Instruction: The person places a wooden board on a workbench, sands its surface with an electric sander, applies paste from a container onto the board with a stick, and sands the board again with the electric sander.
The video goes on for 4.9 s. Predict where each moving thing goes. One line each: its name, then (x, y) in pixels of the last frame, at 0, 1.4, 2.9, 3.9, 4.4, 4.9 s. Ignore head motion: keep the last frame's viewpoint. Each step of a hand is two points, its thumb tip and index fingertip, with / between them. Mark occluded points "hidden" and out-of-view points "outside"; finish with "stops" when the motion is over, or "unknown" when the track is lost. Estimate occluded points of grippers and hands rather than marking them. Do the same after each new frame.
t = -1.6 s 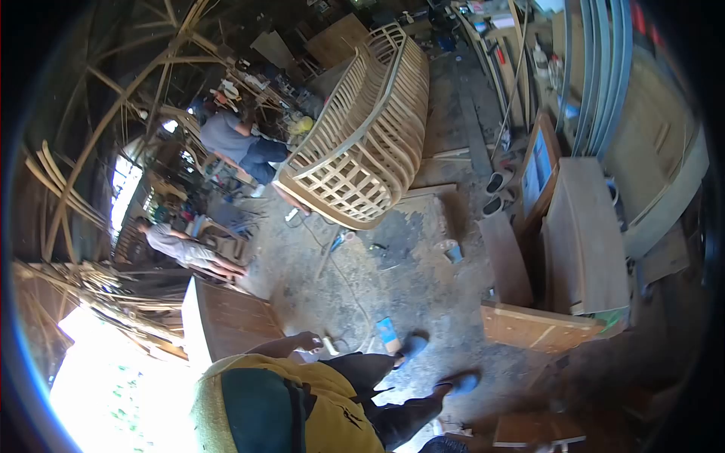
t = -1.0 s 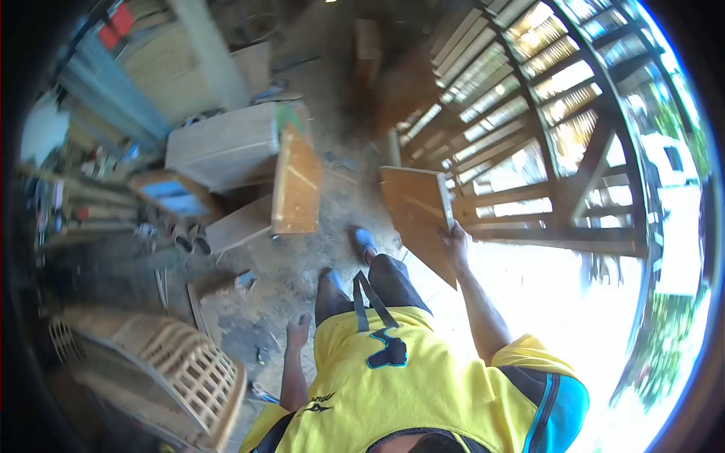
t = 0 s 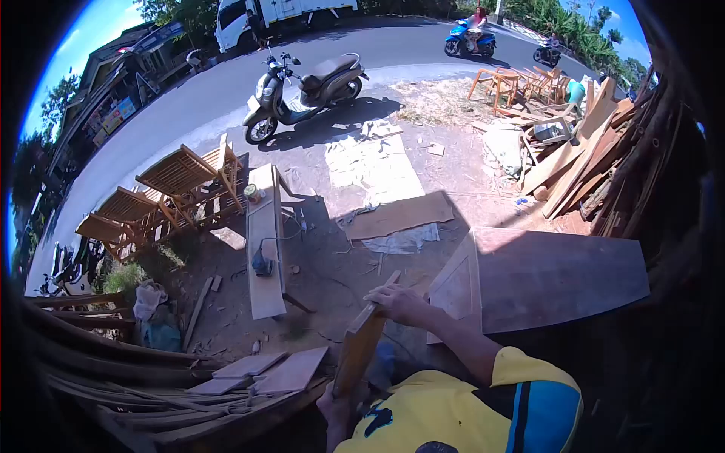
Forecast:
notched brown wooden board: (359, 343) (274, 265) (263, 269) (276, 262) stops
blue electric sander: (262, 264) (262, 264) (283, 175) (247, 228) (245, 249) (248, 284)
left hand: (349, 386)/(340, 380) (282, 260)/(279, 271) (266, 259)/(272, 267) (273, 273)/(269, 283) (271, 284)/(266, 296) (272, 284)/(267, 295)
right hand: (376, 315)/(369, 299) (343, 189)/(341, 182) (278, 171)/(274, 165) (245, 227)/(238, 219) (242, 250)/(232, 244) (251, 282)/(238, 284)

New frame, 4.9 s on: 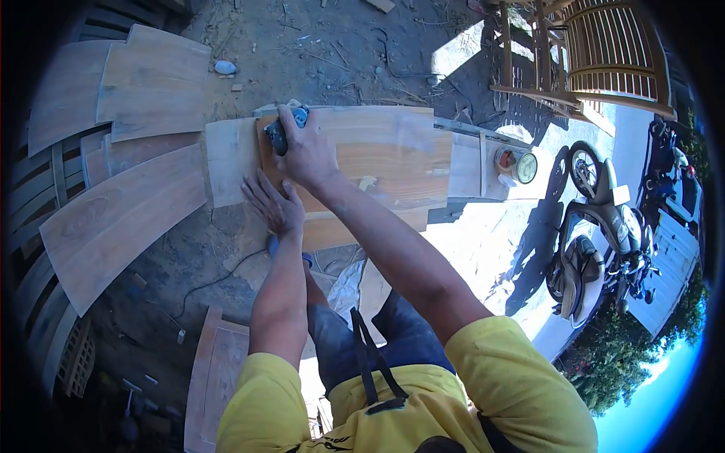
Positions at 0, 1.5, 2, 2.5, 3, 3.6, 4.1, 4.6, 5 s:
blue electric sander: (285, 129) (370, 157) (352, 173) (345, 175) (357, 175) (359, 178) (353, 177) (343, 182) (343, 182)
flat wooden stick: (484, 164) (484, 164) (484, 164) (478, 148) (465, 155) (529, 146) (488, 142) (513, 201) (514, 200)
metal can of brown paste: (511, 163) (511, 163) (511, 163) (511, 163) (511, 163) (508, 158) (477, 157) (478, 163) (478, 163)
round gold can lid: (527, 168) (527, 168) (527, 168) (527, 168) (527, 168) (525, 163) (498, 162) (516, 172) (514, 170)
left hand: (286, 181)/(259, 169) (357, 161)/(350, 141) (353, 175)/(347, 146) (351, 180)/(345, 148) (367, 176)/(357, 149) (374, 186)/(366, 153) (374, 185)/(359, 154) (511, 189)/(528, 154) (513, 187)/(524, 154)
right hand: (279, 154)/(283, 108) (344, 183)/(367, 139) (410, 168)/(419, 142) (479, 166)/(487, 155) (471, 177)/(471, 157) (512, 162)/(534, 154) (479, 175)/(502, 146) (514, 215)/(513, 206) (519, 218)/(520, 208)

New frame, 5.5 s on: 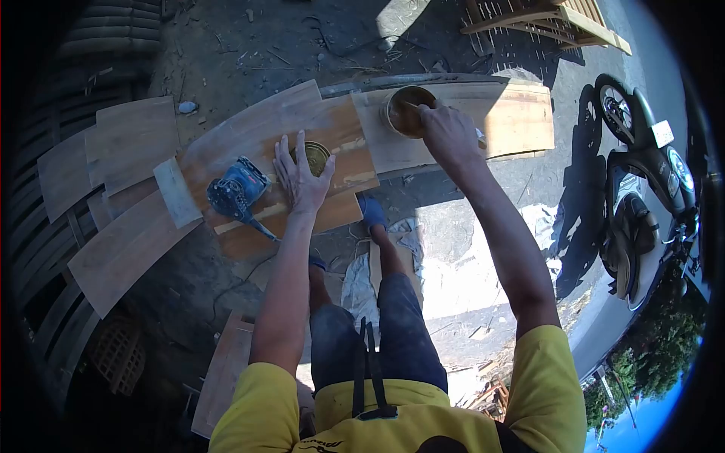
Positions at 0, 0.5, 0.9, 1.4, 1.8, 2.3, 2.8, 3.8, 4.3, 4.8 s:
flat wooden stick: (416, 108) (421, 110) (412, 121) (405, 133) (396, 142) (415, 139) (410, 148) (420, 140) (413, 145) (409, 137)
metal can of brown paste: (410, 112) (410, 112) (410, 112) (410, 112) (400, 134) stops
left hand: (331, 161)/(301, 132) (306, 162)/(283, 141) (307, 163)/(282, 141) (317, 163)/(280, 141) (395, 157)/(372, 111) stops
right hand: (433, 123)/(425, 117) (444, 124)/(439, 122) (431, 128)/(432, 129) (422, 137)/(421, 137) (416, 149)/(417, 150) (442, 146)/(434, 142) (440, 150)/(428, 145) (442, 146)/(434, 139) (438, 149)/(429, 142) (428, 141)/(419, 140)

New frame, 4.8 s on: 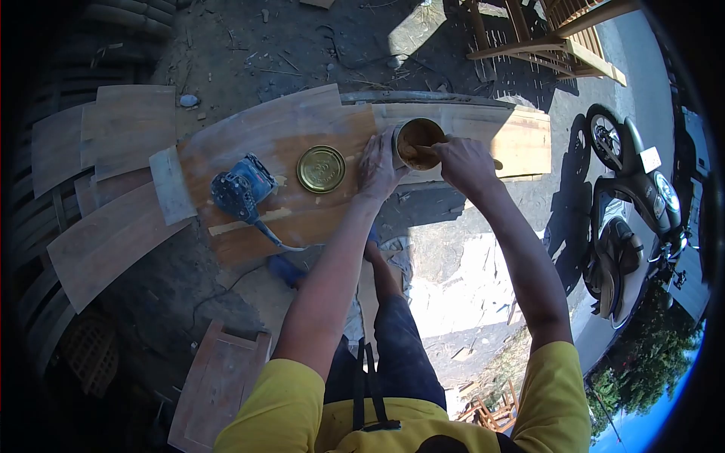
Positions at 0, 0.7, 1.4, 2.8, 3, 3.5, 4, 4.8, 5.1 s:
flat wooden stick: (428, 151) (439, 158) (334, 101) (330, 98) (333, 101) (329, 105) (336, 103) (359, 128) (425, 149)
left hand: (409, 167)/(392, 125) (408, 170)/(390, 126) (317, 159)/(298, 131) stops
right hand: (447, 156)/(437, 155) (469, 170)/(461, 163) (343, 127)/(342, 109) (333, 129)/(335, 106) (341, 138)/(341, 109) (335, 137)/(336, 109) (340, 128)/(341, 113) (374, 163)/(371, 141) (444, 162)/(438, 155)

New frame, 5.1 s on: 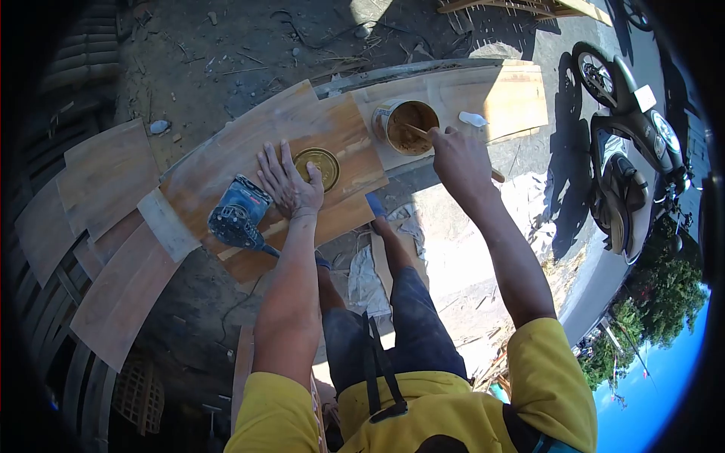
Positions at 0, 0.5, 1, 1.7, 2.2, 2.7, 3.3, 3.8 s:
flat wooden stick: (419, 133) (407, 138) (417, 139) (410, 141) (412, 131) (292, 109) (360, 121) (403, 139)
right hand: (441, 144)/(434, 137) (424, 144)/(423, 144) (446, 141)/(437, 138) (441, 143)/(428, 139) (438, 147)/(426, 134) (304, 132)/(304, 111) (377, 143)/(373, 121) (417, 135)/(419, 139)

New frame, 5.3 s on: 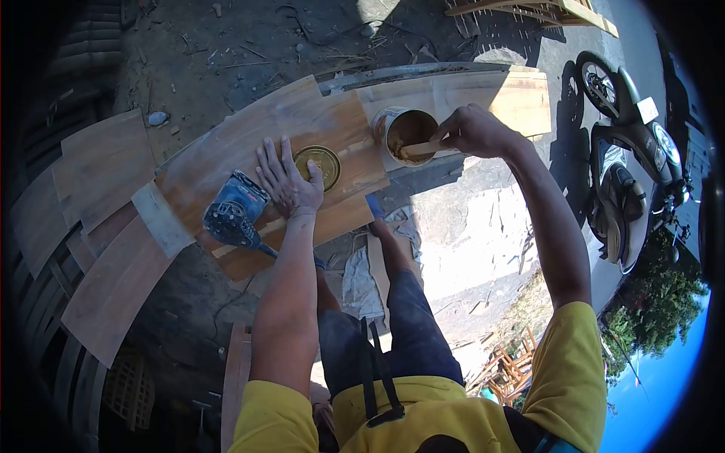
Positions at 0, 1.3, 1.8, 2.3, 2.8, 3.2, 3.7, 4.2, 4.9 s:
flat wooden stick: (423, 148) (410, 148) (421, 151) (410, 135) (294, 102) (294, 102) (304, 97) (308, 95) (283, 109)
right hand: (448, 140)/(434, 141) (430, 149)/(423, 150) (448, 146)/(435, 143) (433, 153)/(419, 135) (308, 125)/(306, 109) (304, 127)/(303, 107) (320, 130)/(315, 106) (321, 124)/(316, 98) (289, 139)/(287, 115)

